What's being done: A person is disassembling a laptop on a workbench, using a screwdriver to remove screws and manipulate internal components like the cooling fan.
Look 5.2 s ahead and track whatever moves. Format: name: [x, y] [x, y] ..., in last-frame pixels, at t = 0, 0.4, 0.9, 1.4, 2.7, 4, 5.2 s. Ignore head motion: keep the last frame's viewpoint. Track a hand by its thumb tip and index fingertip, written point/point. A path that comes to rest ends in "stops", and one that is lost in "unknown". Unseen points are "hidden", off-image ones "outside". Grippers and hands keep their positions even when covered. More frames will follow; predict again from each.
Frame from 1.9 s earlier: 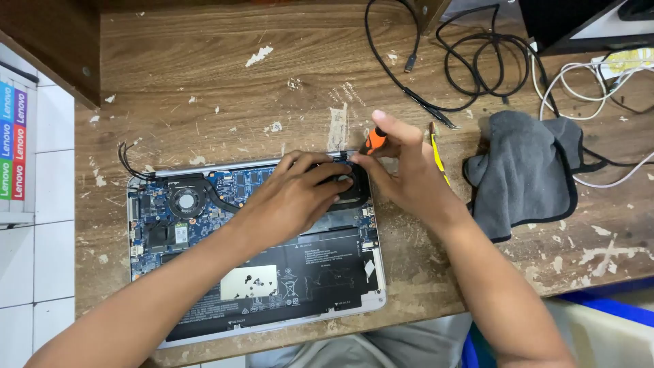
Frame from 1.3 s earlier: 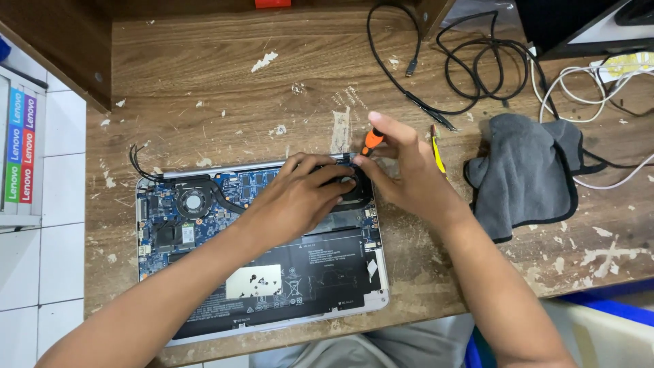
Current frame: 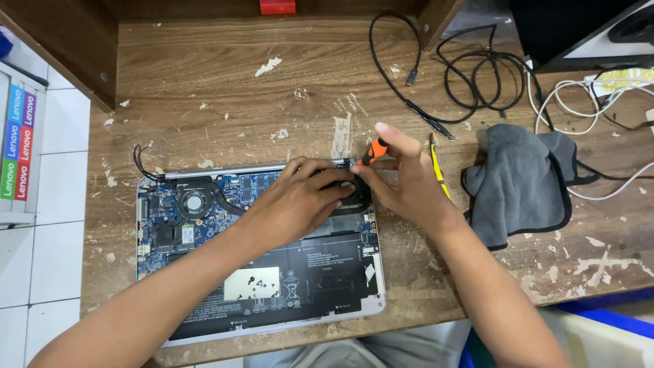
orange and black screwdriver: [376, 150] [375, 150] [373, 150] [375, 150] [377, 148] [389, 147] [390, 146]
left hand: [339, 202]/[347, 197] [339, 203]/[347, 196] [338, 203]/[346, 197] [337, 204]/[347, 197] [342, 205]/[347, 194] [340, 203]/[344, 177] [338, 211]/[340, 174]
right hand: [356, 168]/[379, 119] [360, 168]/[384, 121] [359, 169]/[379, 124] [361, 173]/[382, 124] [359, 171]/[384, 122] [374, 165]/[410, 118] [373, 167]/[409, 117]

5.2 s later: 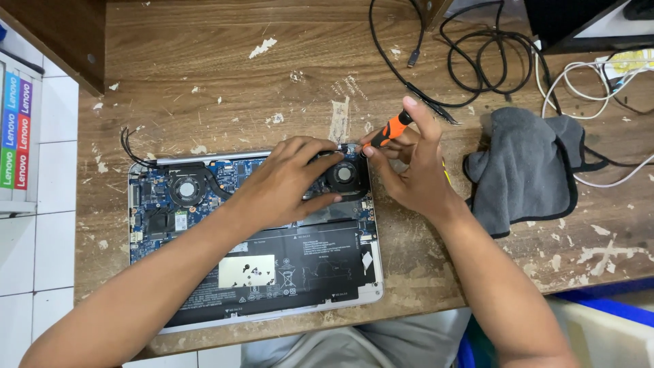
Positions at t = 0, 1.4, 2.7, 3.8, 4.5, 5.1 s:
orange and black screwdriver: [388, 131] [387, 132] [389, 129] [385, 129] [373, 136] [372, 134]
left hand: [335, 199]/[338, 160] [336, 200]/[338, 173] [325, 189]/[331, 163] [335, 189]/[339, 163] stops
right hand: [372, 153]/[409, 99] [370, 153]/[408, 99] [372, 149]/[412, 96] [368, 151]/[404, 97] [361, 155]/[381, 108] [358, 157]/[379, 107]

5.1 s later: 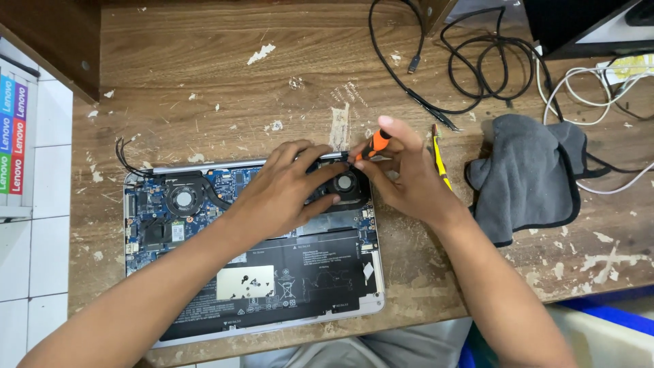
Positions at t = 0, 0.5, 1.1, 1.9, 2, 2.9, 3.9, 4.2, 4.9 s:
orange and black screwdriver: [374, 144] [372, 149] [371, 146] [371, 148] [370, 148] [391, 133] [395, 132] [388, 138] [377, 142]
right hand: [360, 166]/[381, 117] [360, 168]/[375, 125] [360, 166]/[372, 120] [361, 163]/[375, 119] [361, 165]/[374, 120] [372, 154]/[404, 101] [374, 151]/[411, 99] [366, 162]/[402, 109] [365, 163]/[390, 116]

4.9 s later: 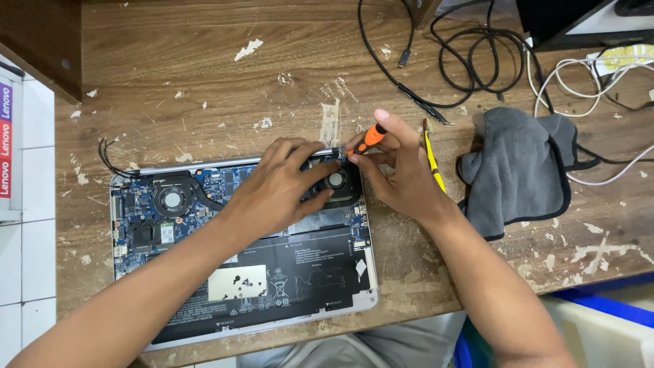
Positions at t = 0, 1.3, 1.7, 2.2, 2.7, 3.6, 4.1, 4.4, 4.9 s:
left hand: [328, 191]/[331, 171] [327, 193]/[330, 173] [332, 195]/[337, 184] [332, 194]/[333, 183] [333, 192]/[336, 175] [330, 192]/[334, 178] [330, 190]/[336, 175] [329, 191]/[332, 175] [309, 187]/[318, 180]
right hand: [358, 159]/[382, 111] [354, 162]/[366, 114] [354, 163]/[366, 110] [352, 162]/[361, 111] [360, 162]/[379, 113] [361, 162]/[393, 108] [359, 166]/[391, 112] stops

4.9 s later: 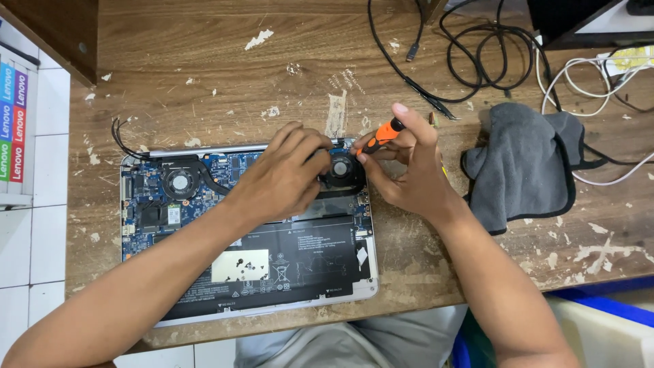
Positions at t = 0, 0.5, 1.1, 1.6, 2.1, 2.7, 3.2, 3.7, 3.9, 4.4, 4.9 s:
orange and black screwdriver: [382, 135] [374, 151] [370, 153] [365, 166] [366, 170] [372, 169] [371, 167] [371, 163] [391, 148] [391, 145] [384, 148]
left hand: [314, 175]/[323, 169] [320, 192]/[336, 191] [321, 195]/[338, 190] [321, 194]/[338, 190] [321, 194]/[338, 189] [318, 195]/[338, 188] [318, 194]/[340, 187] [320, 197]/[341, 190] [321, 197]/[342, 188] [322, 196]/[341, 190] [316, 192]/[327, 185]
right hand: [364, 157]/[399, 104] [359, 179]/[376, 123] [357, 180]/[370, 126] [358, 185]/[362, 142] [362, 189]/[362, 150] [363, 187]/[377, 148] [361, 186]/[373, 145] [358, 183]/[365, 140] [371, 174]/[405, 118] [370, 165]/[408, 111] [362, 168]/[399, 114]

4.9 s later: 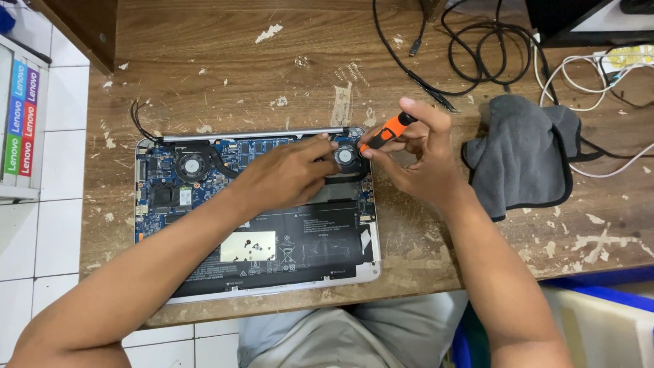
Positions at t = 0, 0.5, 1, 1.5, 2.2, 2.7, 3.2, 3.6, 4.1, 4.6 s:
orange and black screwdriver: [388, 132] [386, 135] [381, 139] [369, 146] [357, 151] [359, 149] stops
silver laptop with exposed internals: [255, 212] [255, 212] [255, 212] [255, 212] [256, 213] [277, 187] [300, 155] stops
left hand: [322, 178]/[333, 172] [322, 175]/[328, 172] [324, 175]/[331, 171] [302, 170]/[307, 169] [260, 297]/[272, 197] [288, 264]/[291, 174] [319, 215]/[318, 146] [311, 198]/[311, 169] [309, 197]/[306, 181] [309, 196]/[306, 186]
right hand: [367, 152]/[403, 97] [366, 155]/[399, 102] [365, 158]/[394, 107] [352, 167]/[378, 116] [337, 172]/[371, 138] [340, 168]/[374, 131] [346, 173]/[381, 129] [345, 169]/[374, 131] [345, 168]/[376, 120] [346, 166]/[376, 120]

